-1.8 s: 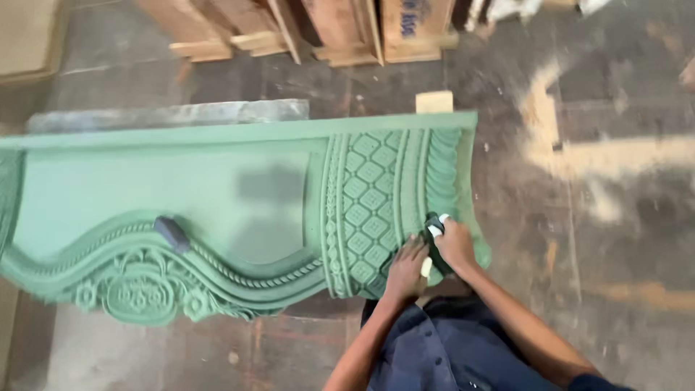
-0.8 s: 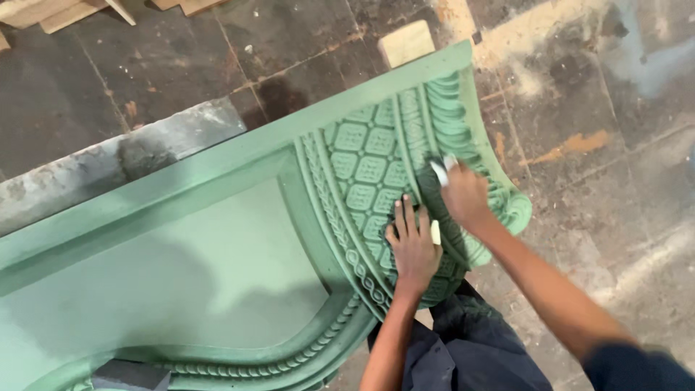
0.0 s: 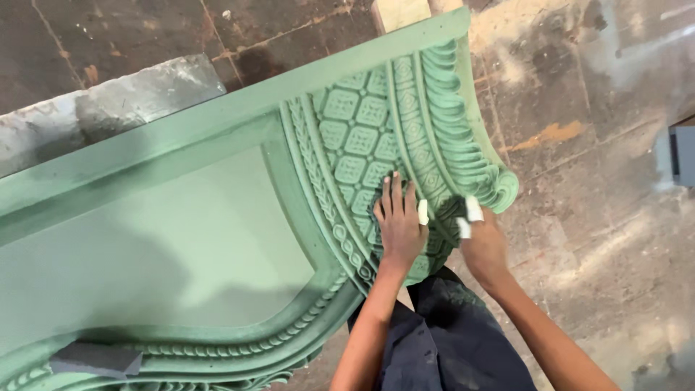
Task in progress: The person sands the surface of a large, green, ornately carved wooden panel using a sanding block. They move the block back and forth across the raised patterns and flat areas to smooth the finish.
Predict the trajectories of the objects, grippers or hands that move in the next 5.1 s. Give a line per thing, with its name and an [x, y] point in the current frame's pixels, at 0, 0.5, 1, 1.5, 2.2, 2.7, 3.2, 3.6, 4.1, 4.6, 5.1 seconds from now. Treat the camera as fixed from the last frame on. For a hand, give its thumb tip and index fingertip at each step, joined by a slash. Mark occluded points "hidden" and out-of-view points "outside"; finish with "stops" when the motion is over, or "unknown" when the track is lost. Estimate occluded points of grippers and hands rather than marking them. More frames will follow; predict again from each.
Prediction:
small dark piece of sandpaper: [460, 211] [437, 206] [423, 135] [418, 111] [433, 184] [445, 206] [452, 220] [469, 244] [463, 229] [470, 238] [451, 247]
left hand: [420, 210]/[410, 183] [417, 213]/[403, 186] [422, 210]/[411, 182] [411, 216]/[402, 188] stops
right hand: [465, 231]/[471, 209] [428, 228]/[439, 194] [404, 173]/[419, 123] [390, 130]/[410, 90] [410, 201]/[427, 162] [422, 223]/[436, 184] [436, 240]/[442, 202] [454, 265]/[454, 228] [458, 260]/[459, 224] [466, 255]/[463, 230] [467, 265]/[459, 239]

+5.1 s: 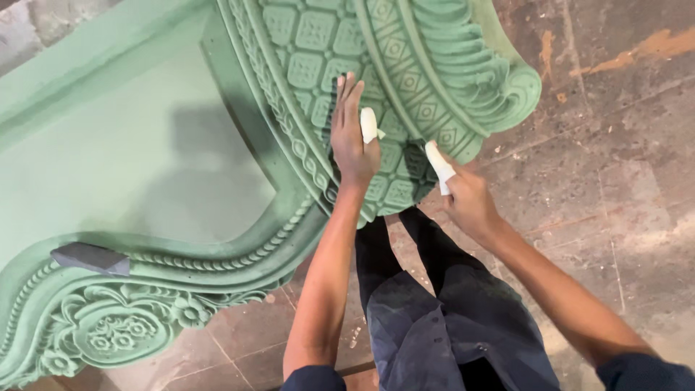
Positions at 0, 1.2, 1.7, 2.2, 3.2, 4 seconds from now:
small dark piece of sandpaper: [428, 156] hidden hidden hidden [504, 94] [465, 71]
left hand: [366, 112]/[359, 82] [362, 123]/[351, 89] [358, 120]/[350, 89] [360, 128]/[348, 89] [459, 142]/[433, 104] [409, 35]/outside
right hand: [451, 182]/[435, 145] [354, 30]/[360, 14] [348, 15]/[356, 0] [384, 87]/[386, 50] [507, 103]/[505, 83] [478, 90]/[473, 55]

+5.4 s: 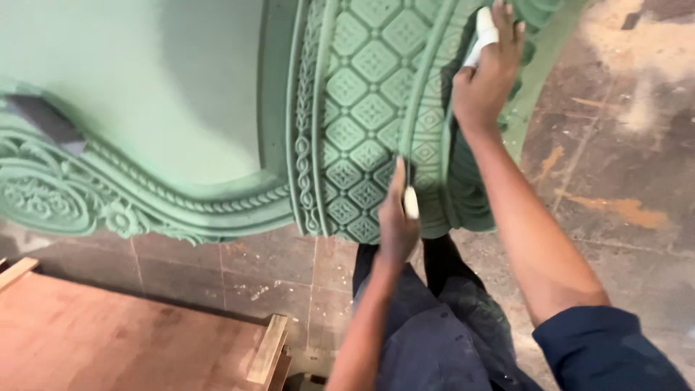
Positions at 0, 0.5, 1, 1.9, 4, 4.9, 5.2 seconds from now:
small dark piece of sandpaper: [478, 30] [481, 22] [476, 33] [484, 32] hidden [438, 206] [430, 207]
left hand: [425, 174]/[406, 137] [421, 196]/[410, 170] [439, 150]/[408, 116] [450, 68]/[444, 15] [431, 244]/[433, 215] [433, 273]/[423, 256] [431, 270]/[419, 253]
right hand: [481, 57]/[486, 7] [490, 42]/[487, 1] [482, 45]/[481, 6] [498, 38]/[495, 7] unknown

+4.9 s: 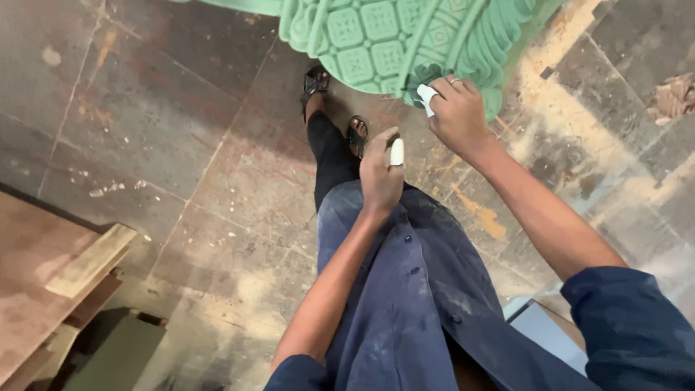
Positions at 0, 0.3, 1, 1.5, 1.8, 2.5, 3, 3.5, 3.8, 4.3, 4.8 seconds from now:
small dark piece of sandpaper: [430, 85] [424, 80] [436, 81] [456, 86] [448, 54] [451, 66] [454, 42] [447, 43] [454, 49] [482, 27] [451, 18]
left hand: [397, 152]/[396, 130] [399, 145]/[395, 123] [397, 138]/[395, 121] [405, 134]/[402, 117] [417, 140]/[429, 94] [417, 139]/[430, 96] [418, 147]/[432, 97] [410, 143]/[432, 98] [413, 143]/[433, 98] [407, 147]/[431, 99] [406, 143]/[429, 100]
right hand: [441, 113]/[432, 99] [439, 105]/[433, 96] [443, 98]/[438, 92] [460, 103]/[454, 97] [453, 71]/[455, 65] [458, 84]/[458, 79] [448, 56]/[441, 47] [446, 62]/[443, 56] [447, 61]/[446, 57] [484, 49]/[480, 41] [458, 42]/[459, 38]

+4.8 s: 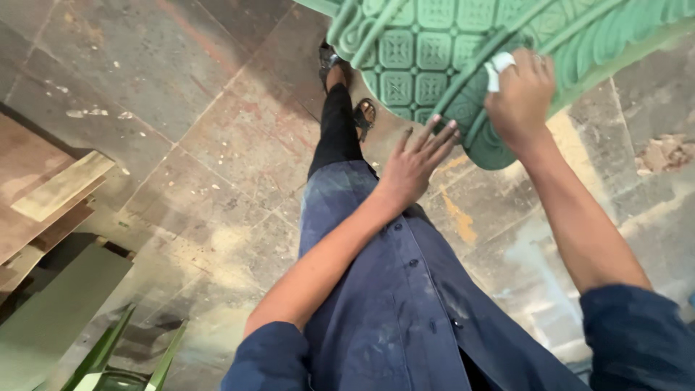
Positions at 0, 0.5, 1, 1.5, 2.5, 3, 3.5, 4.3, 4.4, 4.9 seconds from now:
small dark piece of sandpaper: [502, 59] [513, 71] [526, 68] [502, 55] [534, 53] [517, 31] [526, 29] [553, 10] [562, 18] [547, 9]
left hand: [420, 164]/[455, 132] [417, 162]/[447, 128] [423, 160]/[452, 124] [418, 163]/[451, 129] [473, 79]/[481, 46] [467, 76]/[477, 42] stops
right hand: [500, 85]/[503, 81] [493, 87]/[496, 77] [509, 95]/[518, 76] [494, 88]/[498, 76] [522, 81]/[525, 65] [509, 70]/[516, 59] [518, 65]/[521, 55] [551, 51]/[551, 37] [553, 52]/[552, 37] [544, 54]/[546, 42]

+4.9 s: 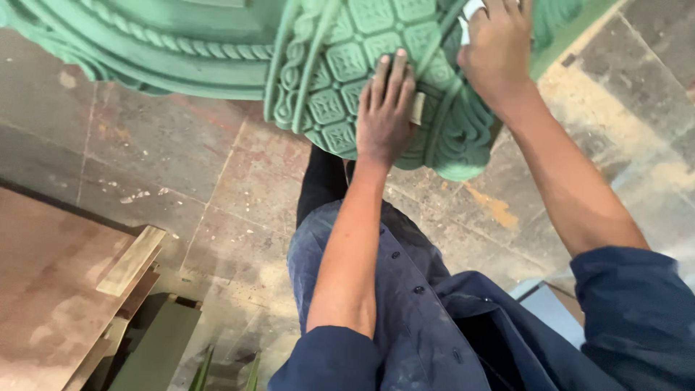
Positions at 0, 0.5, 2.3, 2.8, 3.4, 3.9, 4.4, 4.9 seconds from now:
small dark piece of sandpaper: [474, 9] hidden hidden outside outside outside outside outside
left hand: [414, 97]/[408, 66] [415, 96]/[407, 66] [414, 103]/[411, 70] [478, 25]/outside [468, 18]/outside [462, 24]/outside [463, 15]/outside [461, 22]/outside
right hand: [486, 50]/[484, 39] [496, 44]/[490, 28] [546, 12]/outside [527, 12]/outside [513, 9]/outside outside outside outside

